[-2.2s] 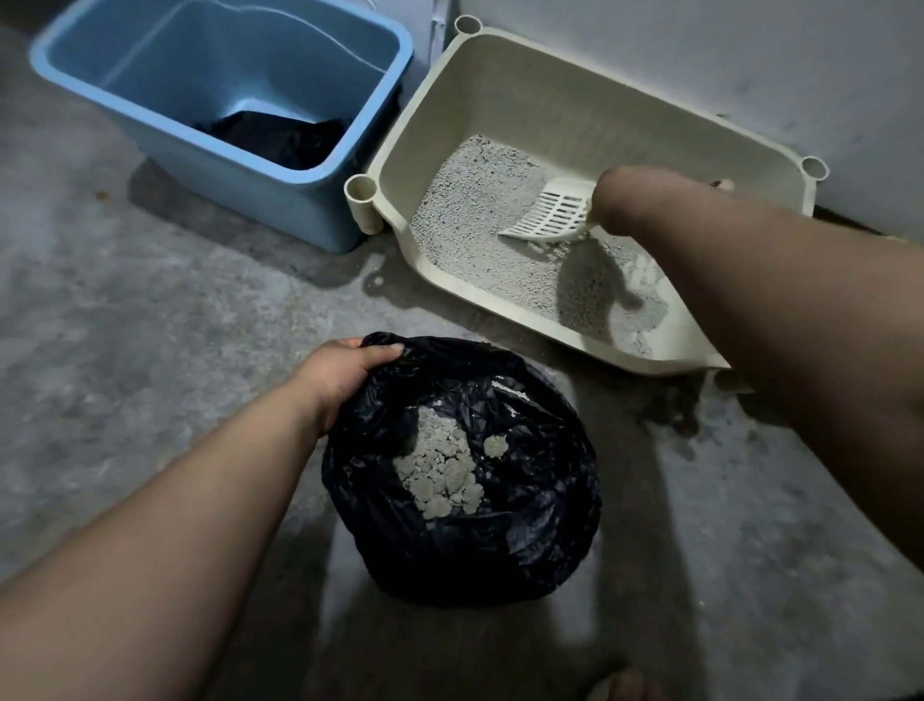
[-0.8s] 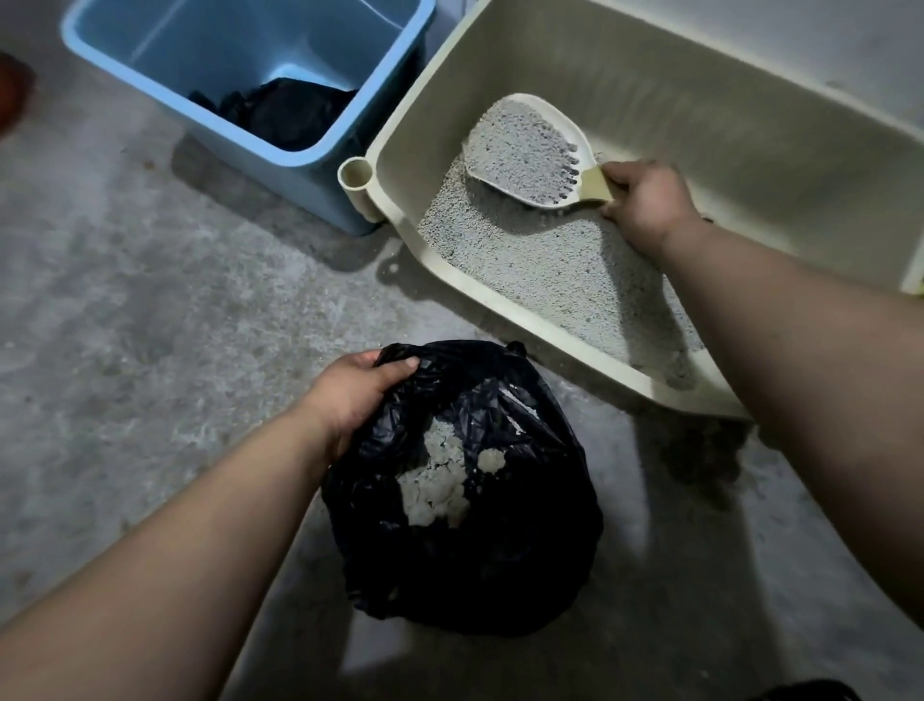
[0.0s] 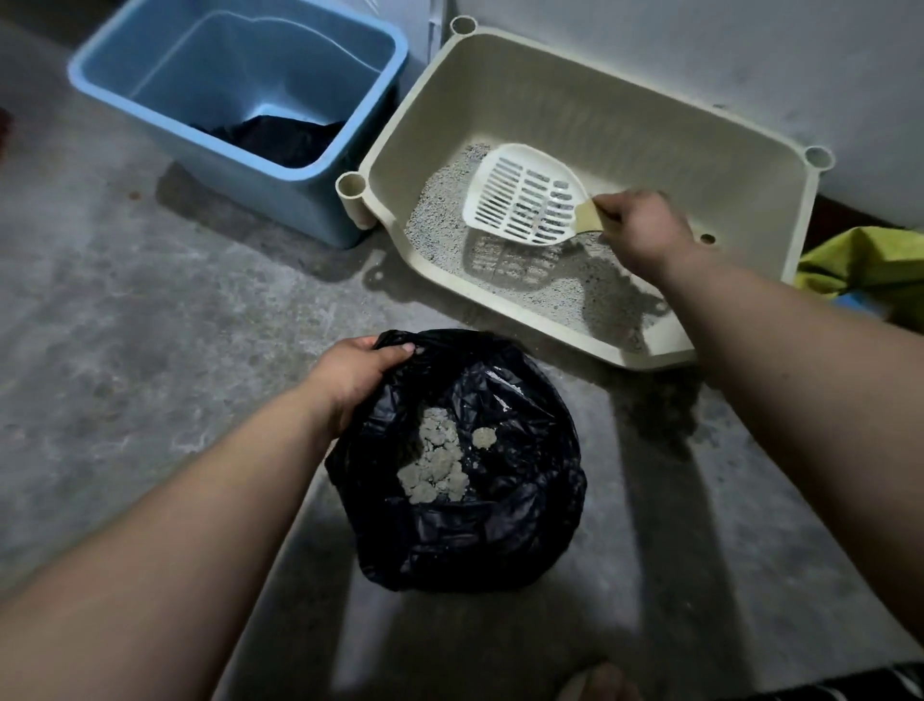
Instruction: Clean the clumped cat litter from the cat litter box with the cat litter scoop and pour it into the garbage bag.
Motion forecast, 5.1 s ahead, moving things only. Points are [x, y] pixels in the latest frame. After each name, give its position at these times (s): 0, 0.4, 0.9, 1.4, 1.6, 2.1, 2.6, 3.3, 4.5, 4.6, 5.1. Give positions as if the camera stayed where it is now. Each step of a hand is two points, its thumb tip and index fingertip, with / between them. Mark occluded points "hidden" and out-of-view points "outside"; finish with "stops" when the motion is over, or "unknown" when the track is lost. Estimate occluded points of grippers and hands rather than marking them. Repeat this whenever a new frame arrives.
white slotted litter scoop: [549, 204] [559, 221] [541, 255] [477, 243] [473, 220] [500, 223] [537, 223] [547, 207] [504, 207] [508, 211] [531, 224]
left hand: [415, 349]/[417, 351] [406, 344]/[409, 347] [401, 346]/[402, 350] [402, 344]/[404, 348] [401, 341]/[404, 342] [402, 336]/[406, 336] [403, 336]/[405, 339] [403, 335]/[405, 338] [409, 335]/[410, 337] [405, 334]/[407, 337] [400, 334]/[401, 338]
right hand: [598, 223]/[582, 223] [626, 239]/[609, 241] [594, 254]/[587, 256] [514, 257]/[504, 264] [512, 254]/[500, 235] [535, 249]/[532, 236] [593, 248]/[575, 248] [593, 197]/[587, 199] [551, 246]/[538, 213] [558, 244]/[541, 217] [579, 238]/[561, 231]

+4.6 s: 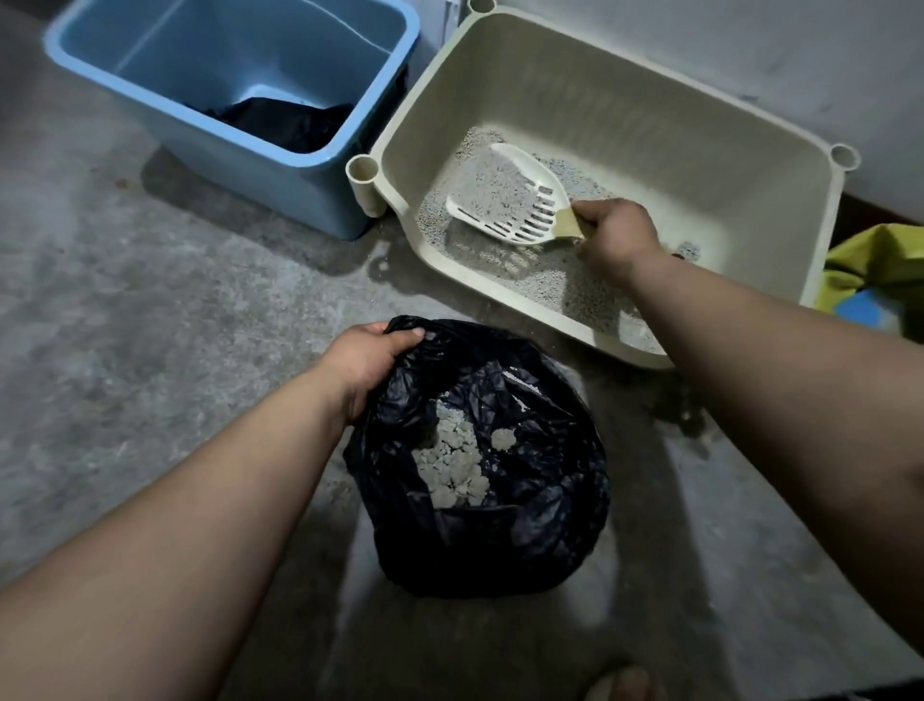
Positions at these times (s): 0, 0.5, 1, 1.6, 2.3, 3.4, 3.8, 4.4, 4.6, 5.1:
white slotted litter scoop: [528, 204] [553, 216] [560, 231] [508, 316] [608, 232] [540, 178] [428, 73] [277, 94] [250, 113] [250, 113]
black garbage bag: [478, 457] [476, 460] [474, 456] [466, 460] [443, 490] [447, 454] [443, 450] [432, 447] [433, 447] [441, 457]
left hand: [427, 335]/[428, 337] [422, 335]/[423, 339] [417, 325]/[417, 328] [400, 335]/[402, 339] [363, 449]/[362, 452] [346, 334]/[351, 339] [338, 325]/[337, 317] [307, 333]/[309, 302] [312, 338]/[315, 303] [363, 389]/[346, 350]
right hand: [580, 239]/[563, 211] [605, 233]/[584, 226] [633, 252]/[612, 229] [568, 293]/[560, 286] [626, 293]/[645, 299] [523, 250]/[544, 223] [409, 160]/[426, 132] [251, 84]/[272, 49] [307, 79]/[308, 45] [471, 409]/[510, 346]

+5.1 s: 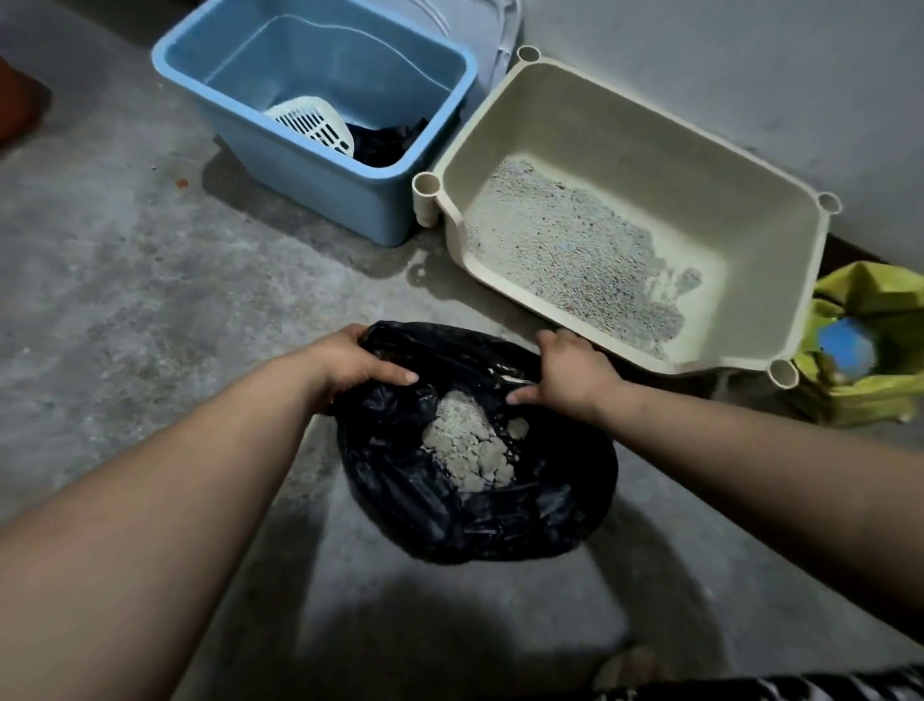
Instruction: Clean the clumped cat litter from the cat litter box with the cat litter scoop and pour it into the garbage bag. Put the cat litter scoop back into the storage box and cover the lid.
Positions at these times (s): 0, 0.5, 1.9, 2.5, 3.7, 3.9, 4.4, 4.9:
black garbage bag: [475, 444] [465, 403] [449, 387] stops
white box lid with gray handle: [455, 32] [455, 32] [455, 32] [455, 32] outside outside [323, 15] [334, 45]
blue storage box: [321, 116] [321, 116] [321, 116] [321, 116] [329, 115] [339, 119] [305, 155] [299, 176]
left hand: [420, 373]/[402, 340] [367, 310]/[394, 297] [399, 231]/[375, 232] [422, 102]/[405, 119] [332, 189]/[363, 177] [328, 168]/[362, 171] [320, 157]/[334, 154] [196, 46]/[178, 81]
right hand: [507, 399]/[540, 347] [599, 318]/[568, 307] [551, 205]/[519, 203] [461, 73]/[440, 68] outside outside [377, 78]/[372, 66] [352, 170]/[364, 115]

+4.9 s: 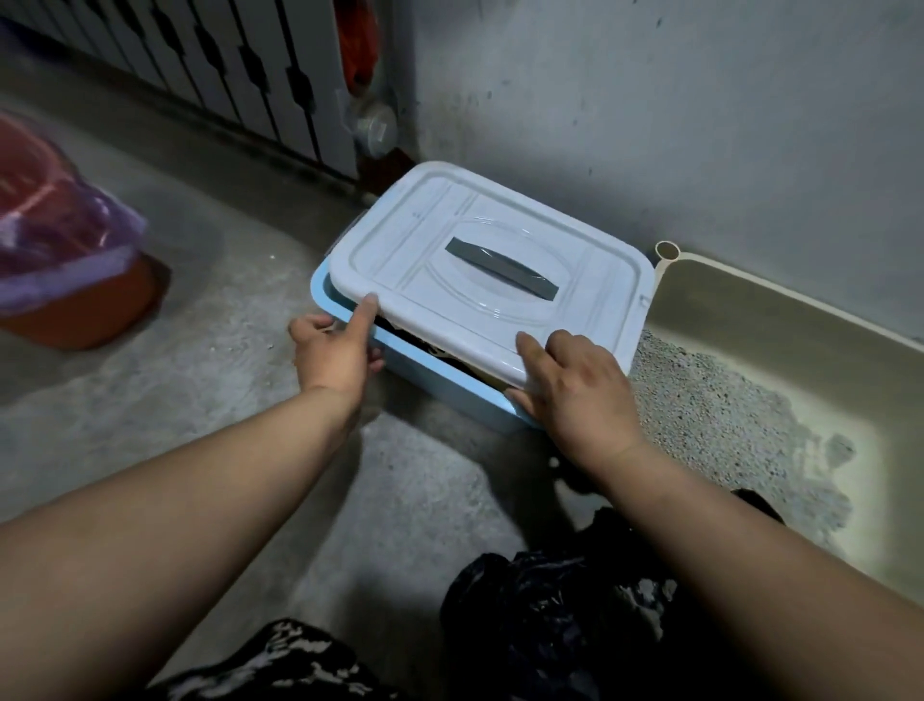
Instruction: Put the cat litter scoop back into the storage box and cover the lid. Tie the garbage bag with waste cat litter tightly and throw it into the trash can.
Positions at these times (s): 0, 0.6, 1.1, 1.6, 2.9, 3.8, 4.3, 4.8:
black garbage bag: [606, 614] [606, 614] [606, 614] [606, 614] [613, 617] [633, 657] [681, 635] [614, 582]
blue storage box: [433, 373] [464, 371] stops
left hand: [369, 293]/[340, 316] [383, 284]/[351, 304] [389, 264]/[375, 301] [632, 470]/[564, 447] [600, 653]/[478, 624] outside [526, 627]/[535, 637] [406, 620]/[367, 538]
right hand: [516, 398]/[531, 345] [514, 396]/[510, 347] [511, 381]/[501, 326] [690, 458]/[686, 443] [724, 561]/[722, 515] [780, 638]/[764, 626] outside [908, 446]/outside

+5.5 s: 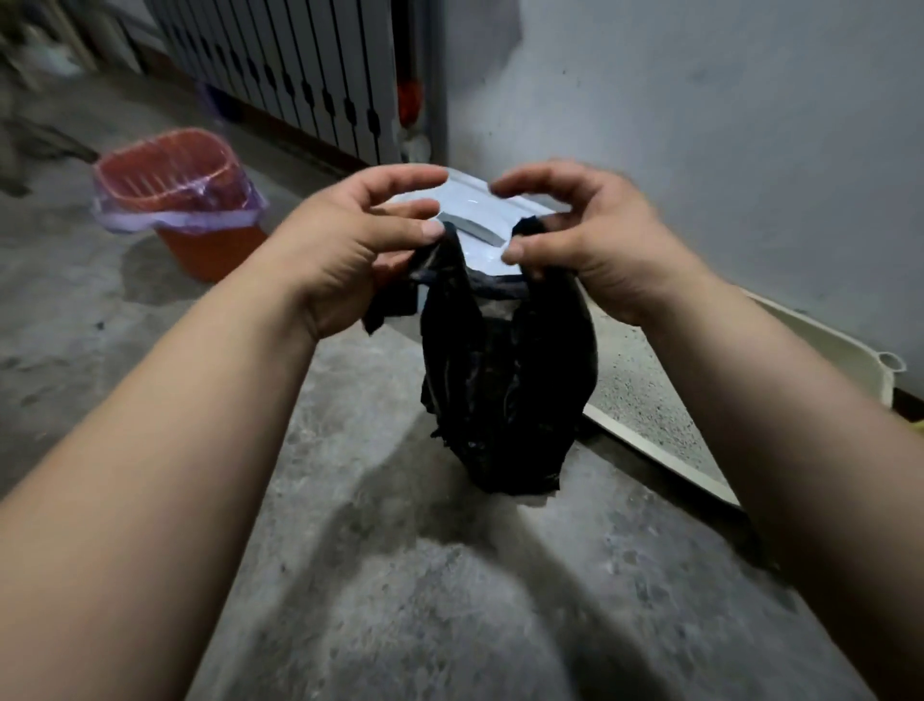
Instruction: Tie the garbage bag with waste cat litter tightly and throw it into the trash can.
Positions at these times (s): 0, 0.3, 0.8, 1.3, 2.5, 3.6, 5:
black garbage bag: [505, 369] [504, 347] [464, 340] [485, 316] [483, 372] [492, 375] [501, 401]
left hand: [436, 235]/[444, 180] [431, 224]/[418, 158] [440, 231]/[467, 243] [400, 159]/[474, 191] [566, 225]/[575, 176] [519, 244]/[533, 216] [507, 353]/[497, 333]
right hand: [506, 264]/[498, 192] [475, 199]/[466, 194] [499, 174]/[504, 117] [538, 146]/[554, 83] [535, 170]/[531, 162] [535, 331]/[485, 286] [517, 290]/[517, 309]

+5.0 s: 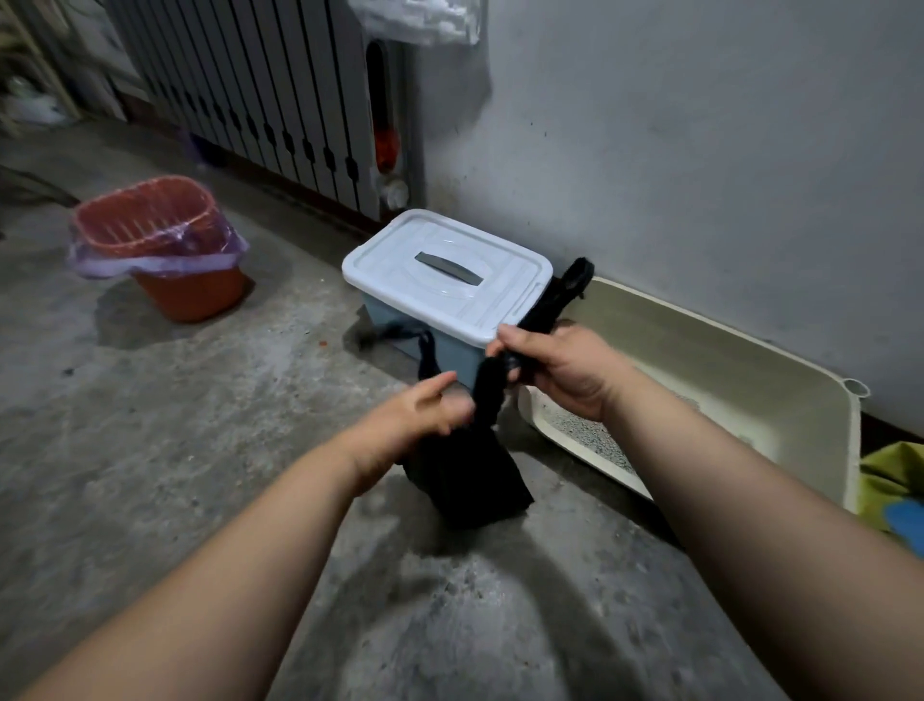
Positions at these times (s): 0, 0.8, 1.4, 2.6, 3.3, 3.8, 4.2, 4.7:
black garbage bag: [474, 448] [471, 476] [479, 488] [479, 498] [462, 467] [349, 405] outside outside
left hand: [482, 396]/[472, 374] [458, 394]/[470, 402] [457, 450]/[481, 407] [445, 432]/[449, 457] [404, 365]/[439, 378] [272, 361]/[318, 369] [10, 214]/[48, 220] outside
right hand: [490, 333]/[490, 352] [473, 429]/[477, 426] [494, 422]/[487, 421] [532, 430]/[523, 427] [464, 426]/[461, 412] [342, 363]/[359, 354] outside outside

